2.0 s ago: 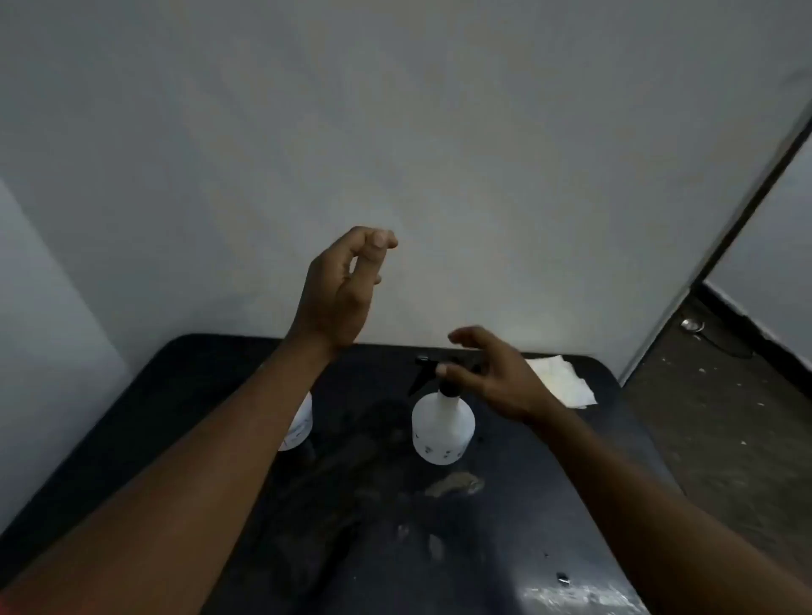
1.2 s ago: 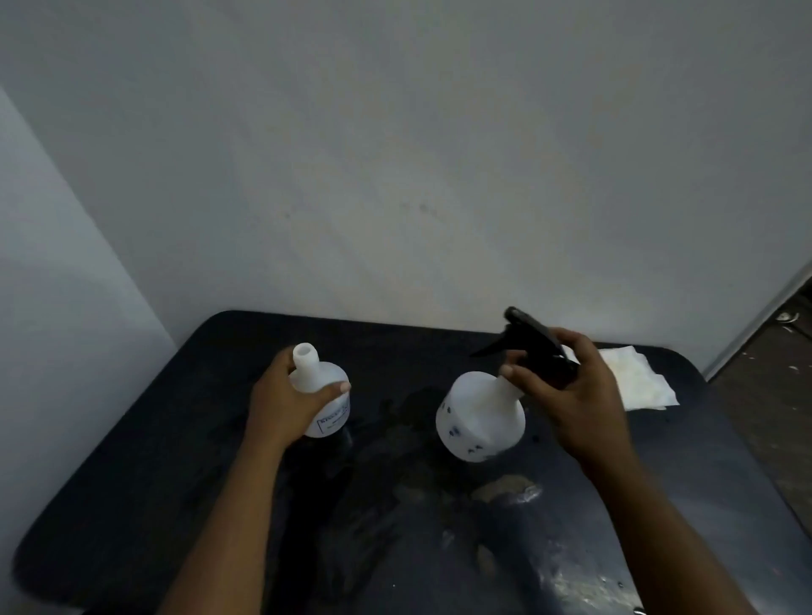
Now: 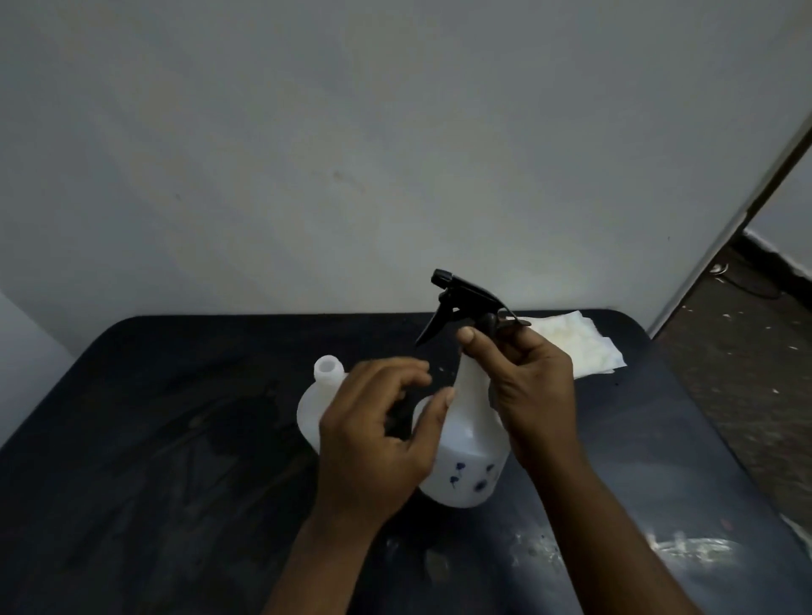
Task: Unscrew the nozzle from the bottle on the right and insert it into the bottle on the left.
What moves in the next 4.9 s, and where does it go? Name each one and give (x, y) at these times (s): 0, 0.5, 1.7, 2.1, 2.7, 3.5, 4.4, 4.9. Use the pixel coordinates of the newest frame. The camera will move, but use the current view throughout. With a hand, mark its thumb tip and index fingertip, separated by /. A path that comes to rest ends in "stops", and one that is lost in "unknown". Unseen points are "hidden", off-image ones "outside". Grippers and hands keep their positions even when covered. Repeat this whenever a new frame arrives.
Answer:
black trigger spray nozzle: (467, 301) (456, 286) (507, 272) (509, 294) (573, 260) (565, 262) (623, 231) (626, 227)
white bottle with blue flower print: (463, 446) (444, 426) (458, 435) (454, 428) (458, 431) (447, 424) stops
white bottle with text label: (325, 411) (325, 411) (325, 411) (325, 411) (325, 411) (325, 411) (345, 410) (363, 413)
left hand: (451, 392)/(430, 375) (488, 471)/(423, 386) (482, 464)/(442, 388) (488, 466)/(437, 385) (491, 473)/(450, 395) (372, 409)/(352, 408) (385, 440)/(339, 371) (404, 451)/(363, 377)
right hand: (467, 337)/(469, 327) (456, 335)/(449, 337) (499, 315)/(479, 295) (469, 330)/(467, 316) (538, 299)/(548, 275) (530, 297)/(531, 269) (578, 265)/(575, 237) unknown

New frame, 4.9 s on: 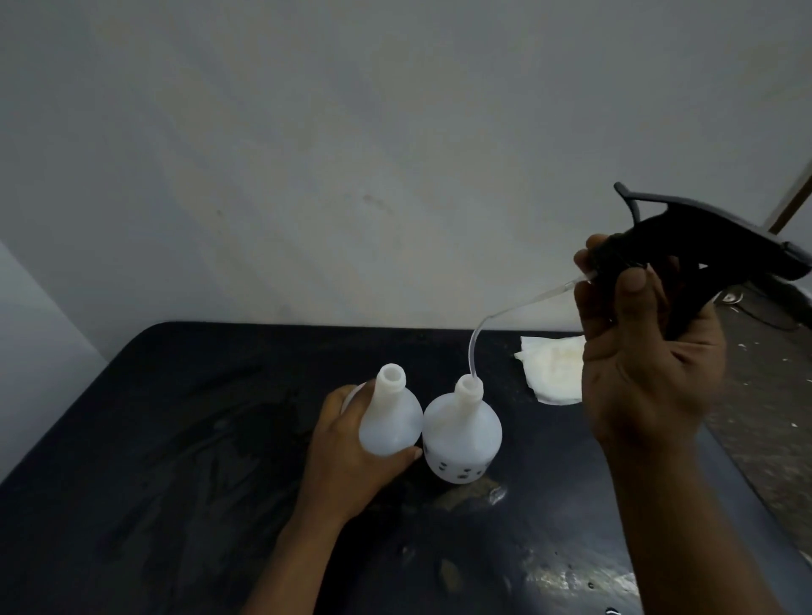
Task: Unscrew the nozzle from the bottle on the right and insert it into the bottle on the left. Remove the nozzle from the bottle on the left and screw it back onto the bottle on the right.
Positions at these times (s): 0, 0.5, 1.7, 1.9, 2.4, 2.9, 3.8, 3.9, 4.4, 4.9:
black trigger spray nozzle: (643, 255) (648, 250) (595, 262) (574, 270) (430, 336) (415, 353) (421, 321) (424, 324) (431, 322) (419, 317)
white bottle with text label: (387, 420) (394, 427) (393, 434) (390, 432) (389, 430) (390, 443) stops
left hand: (422, 459)/(385, 386) (426, 471)/(396, 388) (430, 477)/(402, 401) (428, 475)/(398, 400) (435, 466)/(398, 383) (436, 475)/(397, 398) (442, 475)/(402, 398) (438, 475)/(397, 397) (444, 473)/(400, 390) (444, 475)/(396, 388)

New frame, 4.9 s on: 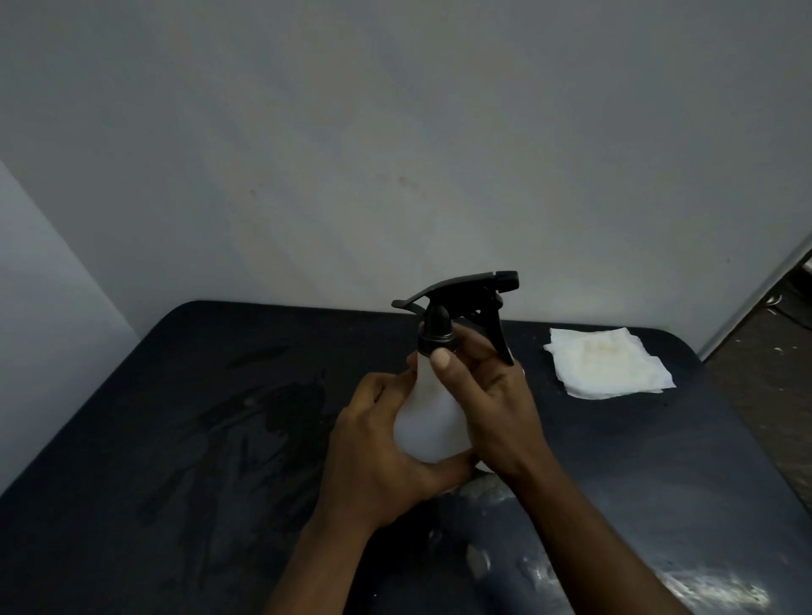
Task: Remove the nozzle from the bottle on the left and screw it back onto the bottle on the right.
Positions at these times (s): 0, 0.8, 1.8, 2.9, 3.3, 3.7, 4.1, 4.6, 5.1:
black trigger spray nozzle: (462, 299) (452, 291) (450, 286) (449, 287) (435, 292) (447, 299) (443, 292) (445, 298) (431, 289)
left hand: (482, 461)/(431, 372) (470, 452)/(426, 379) (467, 449)/(410, 370) (467, 441)/(408, 365) (474, 444)/(415, 374) (476, 454)/(415, 376) (477, 449)/(418, 375) (484, 457)/(425, 380) (479, 455)/(420, 385)
right hand: (428, 349)/(424, 327) (438, 340)/(403, 337) (426, 333)/(398, 332) (427, 328)/(404, 327) (442, 327)/(415, 320) (418, 341)/(407, 338) (439, 335)/(416, 319) (419, 346)/(408, 339) (436, 335)/(415, 330)

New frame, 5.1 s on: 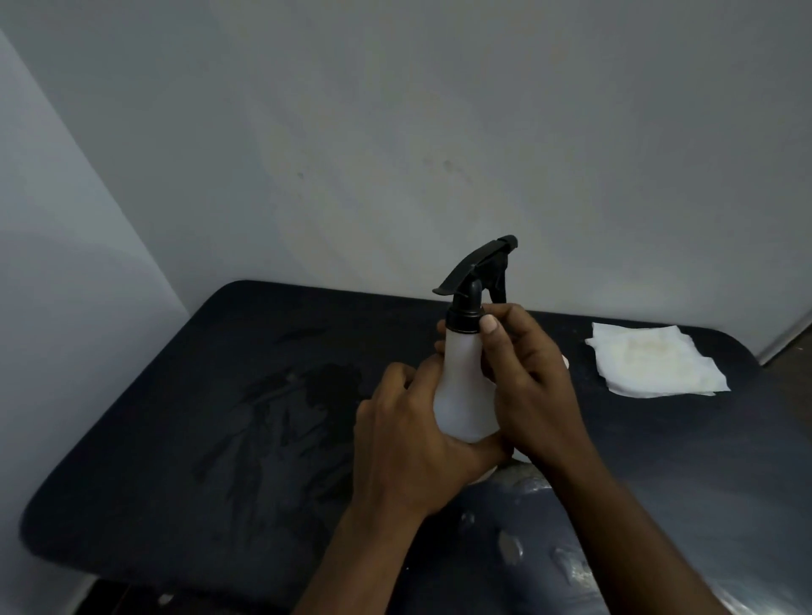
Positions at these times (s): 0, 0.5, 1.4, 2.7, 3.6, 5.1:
black trigger spray nozzle: (480, 271) (487, 273) (477, 289) (435, 354) (436, 345) (432, 345)
white bottle with text label: (466, 403) (462, 404) (464, 414) (425, 436) (419, 451) (419, 451)
left hand: (521, 440)/(462, 368) (516, 437)/(452, 358) (513, 447)/(456, 377) (453, 470)/(421, 399) (441, 356)/(429, 333) (436, 355)/(423, 334)
right hand: (483, 318)/(461, 313) (461, 327)/(466, 316) (451, 331)/(449, 357) (425, 388)/(411, 366) (428, 389)/(416, 354) (420, 386)/(409, 361)

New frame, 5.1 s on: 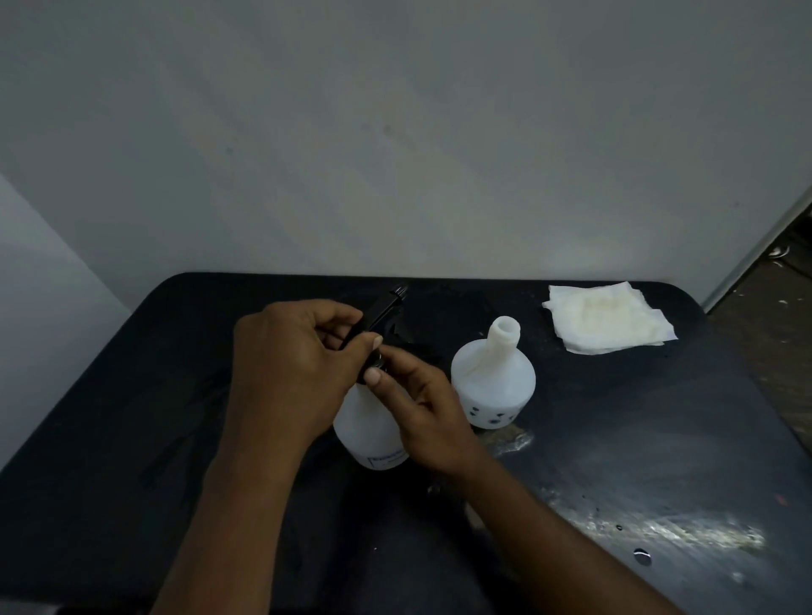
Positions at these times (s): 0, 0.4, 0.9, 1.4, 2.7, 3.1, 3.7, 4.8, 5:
black trigger spray nozzle: (378, 321) (376, 323) (378, 324) (374, 323) hidden hidden (361, 333) (361, 347) (357, 352)
white bottle with text label: (372, 427) (372, 427) (372, 427) (372, 427) (372, 427) (372, 427) (372, 427) (361, 435) (356, 443)
right hand: (371, 365)/(359, 340) (355, 374)/(359, 350) (341, 387)/(359, 355) (362, 374)/(355, 351) unknown

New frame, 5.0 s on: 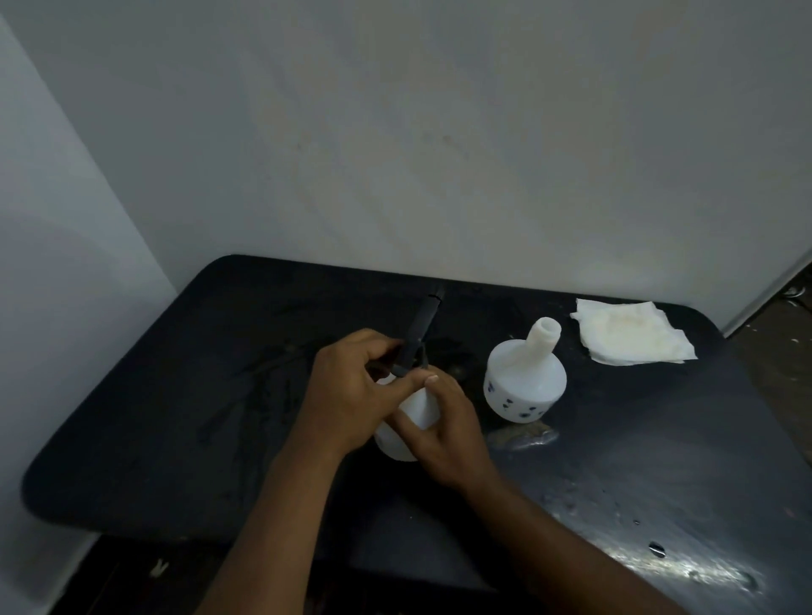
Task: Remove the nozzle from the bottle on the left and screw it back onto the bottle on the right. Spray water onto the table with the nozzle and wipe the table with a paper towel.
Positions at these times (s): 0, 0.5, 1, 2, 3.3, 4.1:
black trigger spray nozzle: (417, 335) (408, 333) (408, 335) (412, 334) (471, 349) (465, 360)
white bottle with text label: (407, 417) (406, 418) (407, 417) (407, 416) (504, 472) (502, 481)
left hand: (433, 374)/(422, 355) (443, 391)/(394, 324) (438, 407)/(401, 341) (425, 486)/(397, 361) (569, 520)/(472, 439) (575, 523)/(476, 425)
right hand: (386, 402)/(394, 371) (390, 400)/(391, 367) (390, 400)/(391, 369) (397, 414)/(438, 346) (450, 408)/(428, 380) (443, 405)/(434, 402)

